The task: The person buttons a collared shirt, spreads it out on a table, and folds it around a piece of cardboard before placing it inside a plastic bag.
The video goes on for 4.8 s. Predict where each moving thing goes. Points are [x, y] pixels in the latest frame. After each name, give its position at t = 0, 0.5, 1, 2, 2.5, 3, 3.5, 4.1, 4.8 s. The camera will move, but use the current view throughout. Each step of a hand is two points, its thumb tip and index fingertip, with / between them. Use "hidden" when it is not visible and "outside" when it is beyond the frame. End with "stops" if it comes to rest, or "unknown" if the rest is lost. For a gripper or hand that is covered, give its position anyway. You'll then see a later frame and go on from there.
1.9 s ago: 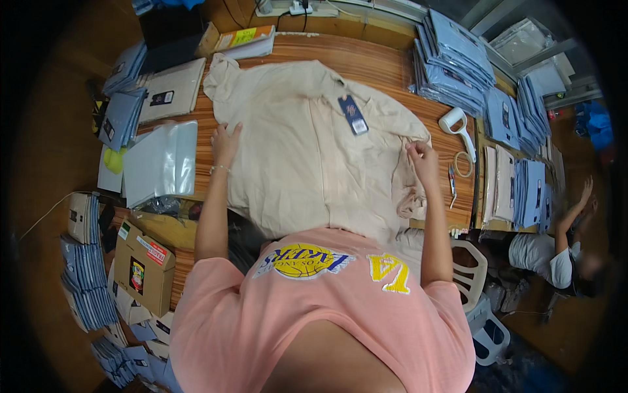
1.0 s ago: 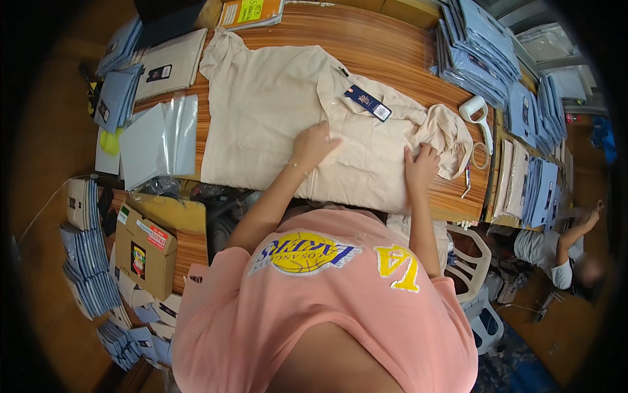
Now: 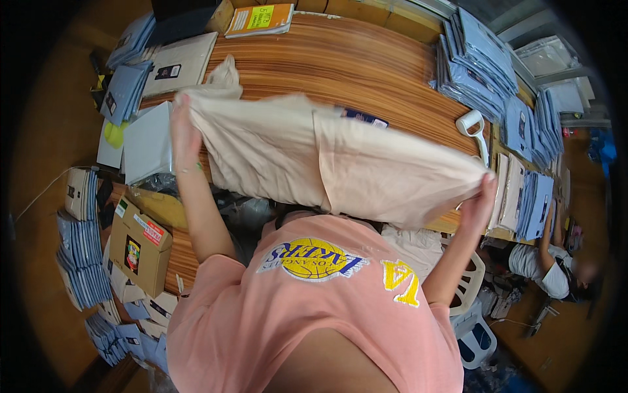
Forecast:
cream button-up shirt: [324, 157] [361, 43] [331, 139] [332, 150] [333, 151] [332, 149] [329, 147] [331, 149] [326, 148]
left hand: [184, 95]/[194, 89] outside [218, 163]/[213, 154] [334, 119]/[330, 117] [335, 120]/[329, 117] [335, 116]/[331, 111] [324, 203]/[338, 180] [335, 120]/[332, 117] [343, 121]/[337, 119]
right hand: [488, 173]/[486, 168] [569, 114]/[565, 112] [441, 205]/[448, 206] [347, 122]/[352, 120] [347, 123]/[351, 121] [349, 120]/[352, 117] [340, 160]/[341, 137] [344, 121]/[346, 116] unknown

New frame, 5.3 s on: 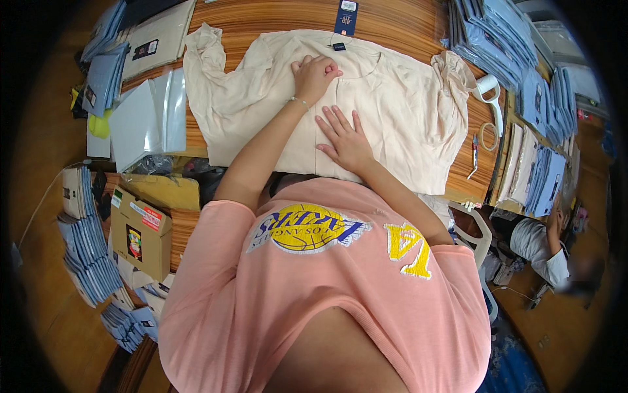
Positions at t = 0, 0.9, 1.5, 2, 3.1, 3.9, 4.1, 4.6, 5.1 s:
cream button-up shirt: [329, 108] [331, 109] [332, 111] [336, 109] [362, 102] [357, 94] [359, 95] [352, 93] [353, 93]
left hand: [342, 74]/[336, 71] [332, 80]/[326, 79] [333, 80]/[327, 77] [361, 74]/[368, 64] [328, 76]/[322, 68] [320, 119]/[316, 113] [326, 124]/[320, 117] [326, 139]/[326, 133] [330, 140]/[328, 131]
right hand: [320, 147]/[318, 119] [344, 80]/[346, 77] [343, 80]/[346, 76] [365, 74]/[370, 70] [360, 89]/[365, 78] [358, 118]/[361, 110] [363, 126]/[368, 120] [363, 145]/[366, 141] [362, 146]/[367, 142]

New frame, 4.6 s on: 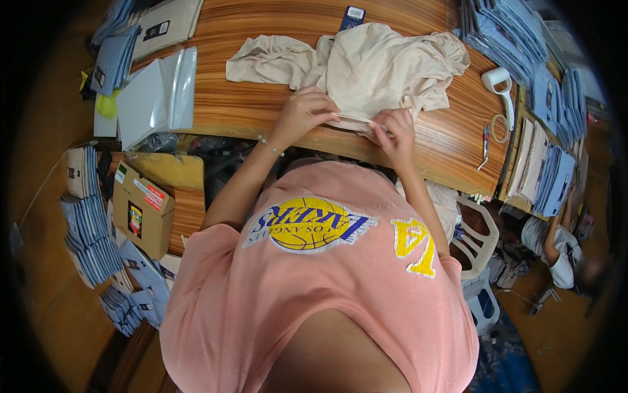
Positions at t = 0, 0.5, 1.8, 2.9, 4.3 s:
cream button-up shirt: [363, 72] [364, 71] [364, 73] [365, 73] outside
left hand: [335, 116]/[335, 110] [339, 117]/[337, 108] [336, 117]/[337, 108] [334, 117]/[337, 101] outside
right hand: [373, 124]/[376, 121] [372, 125]/[377, 121] [373, 128]/[379, 123] [377, 122]/[379, 111] [504, 23]/[504, 21]

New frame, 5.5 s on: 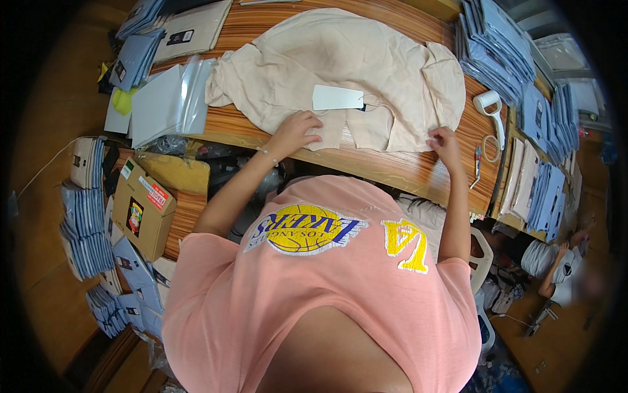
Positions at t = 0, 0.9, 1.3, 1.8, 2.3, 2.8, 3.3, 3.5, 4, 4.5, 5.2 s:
cream button-up shirt: [343, 77] [337, 79] [343, 79] [339, 80] [338, 80] [333, 86] [346, 95] [346, 94] [347, 93] [342, 85] [342, 85]
small thread snips: [477, 163] [475, 153] [435, 138] [342, 130] [346, 131] [320, 124] [309, 118] [309, 116] [308, 115] [366, 111] [471, 164]
left hand: [315, 131]/[315, 126] [304, 129]/[303, 124] [309, 128]/[307, 126] [296, 155]/[293, 158] [315, 120]/[311, 117] [303, 121]/[302, 122] [303, 116]/[304, 117] [303, 116]/[304, 117] [305, 114]/[304, 117] [280, 139]/[279, 141] [277, 113]/[275, 95]
right hand: [432, 140]/[434, 134] [473, 153]/[481, 153] [432, 135]/[439, 128] [342, 138]/[347, 129] [344, 140]/[349, 130] [320, 131]/[327, 119] [311, 123]/[320, 109] [312, 121]/[320, 107] [311, 119]/[317, 107] [368, 119]/[378, 113] [425, 138]/[422, 124]

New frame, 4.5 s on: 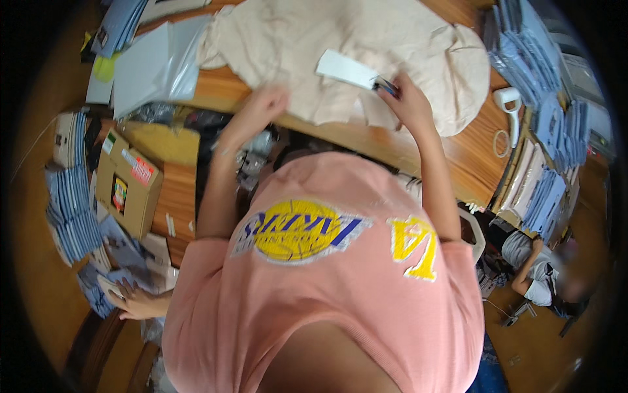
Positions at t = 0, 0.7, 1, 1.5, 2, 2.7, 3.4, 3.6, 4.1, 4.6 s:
cream button-up shirt: [353, 54] [353, 54] [353, 54] [357, 47] [353, 42] [368, 34] [394, 17] [416, 25] outside [424, 33]
small thread snips: [387, 86] [486, 159] stops
left hand: [285, 106]/[283, 108] [281, 75]/[280, 55] [276, 75]/[275, 56] [263, 78]/[268, 60] [257, 78]/[259, 71] [220, 39]/[217, 31] unknown
right hand: [386, 94]/[397, 89] [441, 123]/[440, 108] [428, 119]/[427, 107] [430, 121]/[429, 112] [422, 118]/[425, 114] [464, 103]/[464, 100] [568, 96]/[566, 81] [595, 116]/[592, 106] unknown

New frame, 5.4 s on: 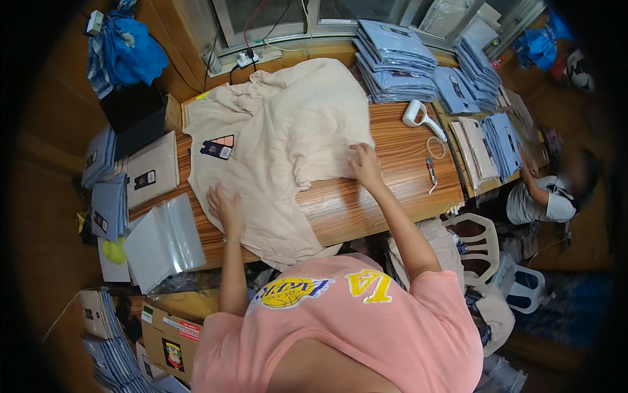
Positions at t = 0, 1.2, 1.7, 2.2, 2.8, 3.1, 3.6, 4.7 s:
cream button-up shirt: [275, 147] [303, 167] [296, 167] [294, 164] [293, 152] [293, 160] [299, 161] [290, 174]
left hand: [231, 189]/[213, 180] [249, 206]/[234, 192] [230, 173]/[223, 173] [206, 160]/[200, 157] [214, 161]/[203, 151] [245, 122]/[238, 113] [225, 206]/[215, 191] [201, 177]/[193, 168]
right hand: [347, 160]/[347, 149] [421, 183]/[430, 169] [397, 168]/[407, 159] [347, 87]/[348, 81] [349, 71]/[346, 57] [339, 100]/[339, 88] [381, 162]/[384, 146] [377, 146]/[385, 129]

